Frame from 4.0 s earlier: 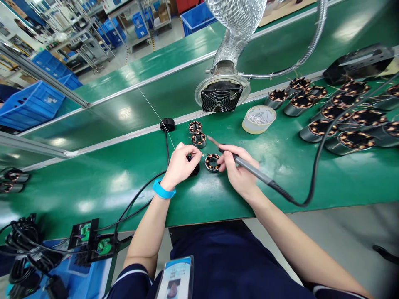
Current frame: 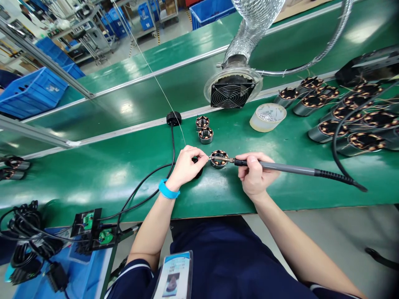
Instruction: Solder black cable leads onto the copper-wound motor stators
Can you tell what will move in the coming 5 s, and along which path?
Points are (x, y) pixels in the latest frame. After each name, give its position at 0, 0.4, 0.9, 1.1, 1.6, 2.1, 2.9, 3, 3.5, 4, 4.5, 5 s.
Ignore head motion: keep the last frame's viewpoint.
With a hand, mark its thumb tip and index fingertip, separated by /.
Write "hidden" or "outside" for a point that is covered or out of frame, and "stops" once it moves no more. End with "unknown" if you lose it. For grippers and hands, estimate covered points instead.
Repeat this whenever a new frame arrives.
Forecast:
grey soldering iron: (272, 166) (268, 164) (275, 166) (275, 166) (272, 167) (234, 162) (230, 170) (230, 171) (235, 171) (232, 168) (269, 191) (263, 190)
left hand: (207, 157)/(207, 164) (207, 157)/(207, 164) (207, 157)/(207, 163) (207, 157)/(207, 163) (207, 157)/(207, 163) (207, 156)/(207, 163) (211, 165)/(208, 168) stops
right hand: (249, 155)/(237, 159) (245, 155)/(234, 159) (252, 155)/(240, 158) (252, 155)/(240, 158) (250, 155)/(238, 156) (216, 157)/(216, 143) (218, 162)/(211, 151) (217, 163)/(210, 152) (218, 165)/(216, 153) (217, 161)/(213, 147) (244, 173)/(235, 171) (241, 176)/(232, 175)

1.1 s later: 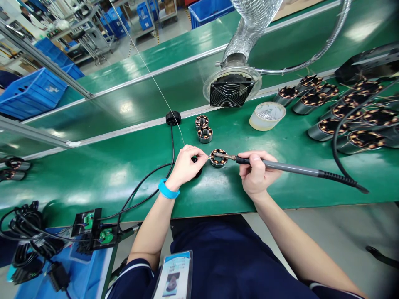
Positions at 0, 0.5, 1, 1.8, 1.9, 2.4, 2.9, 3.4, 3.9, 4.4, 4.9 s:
grey soldering iron: (274, 164) (271, 166) (233, 161) (229, 169) (230, 170) (235, 170) (231, 166) (268, 190) (263, 189) (270, 184) (269, 182)
left hand: (207, 156)/(206, 163) (207, 156)/(206, 163) (207, 155)/(206, 162) (210, 164)/(207, 167) stops
right hand: (251, 154)/(239, 157) (249, 153)/(238, 155) (215, 156)/(215, 142) (217, 161)/(210, 150) (216, 162)/(209, 152) (217, 164)/(215, 152) (216, 160)/(212, 146) (243, 172)/(234, 170) (240, 175)/(231, 174) (250, 169)/(238, 170) (248, 166)/(238, 164)

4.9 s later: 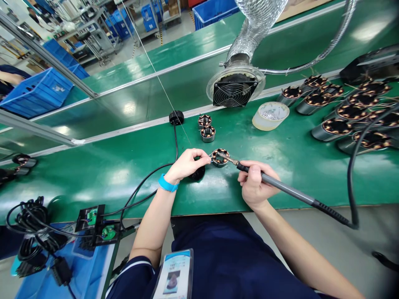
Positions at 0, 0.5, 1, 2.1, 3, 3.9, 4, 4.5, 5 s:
grey soldering iron: (272, 180) (238, 160) (236, 162) (247, 160) stops
copper-wound motor stator: (220, 158) (219, 158) (226, 159) (232, 158) stops
black cable with round end cap: (196, 172) (196, 172) (193, 174) (202, 171) (202, 175) (201, 178) (202, 179) stops
thin silver solder wire: (159, 79) (156, 73) (151, 69) (151, 64) (153, 68) (156, 74) (156, 74) (152, 75) (147, 77)
left hand: (213, 159)/(209, 164) (212, 159)/(209, 164) (209, 161)/(207, 167) (236, 158)/(217, 160) (237, 164)/(219, 166) (237, 164)/(221, 171) (238, 165)/(222, 171) (231, 166)/(219, 173) (228, 170)/(210, 169)
right hand: (251, 165)/(241, 162) (221, 163)/(222, 142) (223, 164)/(221, 147) (229, 164)/(234, 143) (228, 164)/(233, 143) (227, 165)/(232, 144) stops

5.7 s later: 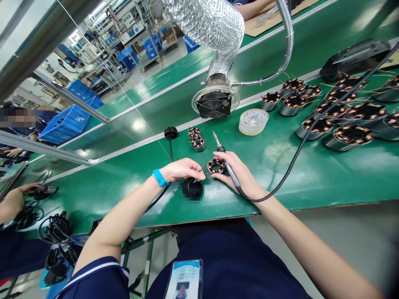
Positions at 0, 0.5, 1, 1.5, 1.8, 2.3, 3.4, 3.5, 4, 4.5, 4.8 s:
grey soldering iron: (229, 168) (229, 167) (229, 168) (229, 168) (227, 168) (218, 171) (213, 155) (211, 150) (201, 147) (215, 159) (215, 160)
copper-wound motor stator: (216, 166) (215, 167) (216, 167) (216, 167) (215, 168) (211, 168) (171, 160) (157, 154) (148, 145) stops
copper-wound motor stator: (198, 144) (198, 144) (198, 144) (198, 144) (198, 144) (198, 144) (198, 144) (198, 144) (196, 144) (207, 161) (207, 162)
black cable with round end cap: (192, 188) (190, 186) (189, 184) (189, 182) (189, 184) (188, 185) (159, 179) (147, 172) (148, 159) (152, 156) (152, 156)
thin silver solder wire: (137, 110) (135, 111) (138, 111) (140, 110) (141, 111) (140, 113) (134, 129) (126, 129) (135, 121) (141, 114) (145, 111)
left hand: (208, 178)/(202, 180) (200, 175)/(200, 176) (203, 172)/(199, 173) (206, 167)/(203, 171) (205, 171)/(202, 174) (203, 174)/(198, 177) (162, 161)/(165, 165) (148, 154)/(152, 157) (148, 147)/(149, 150) (167, 150)/(168, 141) (161, 121)/(163, 124)
right hand: (213, 173)/(213, 153) (213, 173)/(213, 154) (213, 174)/(213, 154) (214, 174)/(213, 154) (212, 175)/(211, 155) (209, 173)/(202, 161) (202, 156)/(197, 144) (201, 152)/(199, 138) (193, 149)/(191, 136) (202, 165)/(203, 150) (202, 167)/(204, 151)

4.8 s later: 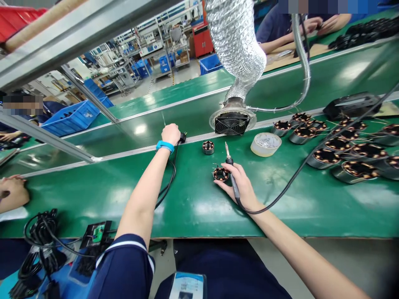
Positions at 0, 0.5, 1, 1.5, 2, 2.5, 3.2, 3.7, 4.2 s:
grey soldering iron: (232, 174) (235, 173) (236, 172) (242, 180) (237, 180) (241, 181) (215, 190) (230, 186) (232, 188)
black cable with round end cap: (181, 138) (184, 145) (188, 179) (208, 194) (210, 197) (211, 195) (203, 192) (205, 188) (208, 187)
thin silver solder wire: (164, 118) (168, 125) (194, 119) (181, 127) (176, 130) (178, 128) (178, 122) (180, 130) (184, 134)
left hand: (177, 129)/(179, 132) (188, 143)/(185, 140) (203, 171)/(199, 172) (221, 186)/(215, 188) (220, 186)/(220, 189) (222, 183)/(218, 184) (215, 178)/(212, 179) (219, 181)/(218, 179) (219, 176)/(219, 177)
right hand: (217, 179)/(222, 164) (221, 175)/(225, 162) (223, 175)/(227, 160) (224, 178)/(228, 167) (220, 179)/(223, 169) (222, 180)/(226, 171) (211, 181)/(200, 178) (221, 178)/(217, 170) (226, 183)/(219, 177)

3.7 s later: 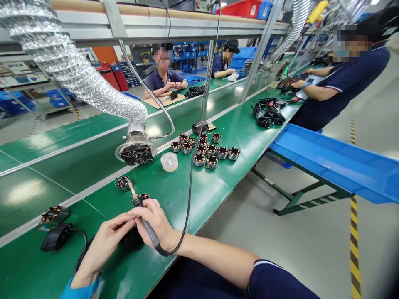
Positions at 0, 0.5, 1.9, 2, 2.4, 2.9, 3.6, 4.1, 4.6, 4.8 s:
grey soldering iron: (146, 223) (146, 224) (142, 207) (141, 207) (143, 195) (161, 188) (161, 190) (162, 189) (153, 193) (142, 198)
black cable with round end cap: (131, 238) (129, 236) (123, 235) (122, 233) (118, 223) (121, 221) stops
thin silver solder wire: (65, 189) (74, 192) (80, 174) (79, 175) (88, 171) stops
left hand: (136, 222)/(139, 219) (134, 217)/(137, 218) (134, 212)/(135, 214) (132, 210)/(133, 213) (127, 203)/(128, 207) stops
right hand: (136, 219)/(128, 213) (141, 222)/(128, 222) (136, 207)/(124, 203) (134, 206)/(121, 203) (133, 196)/(125, 190) (145, 189)/(142, 193) (144, 190)/(141, 194) (146, 189)/(142, 193) (138, 192)/(134, 192) (132, 201)/(123, 193)

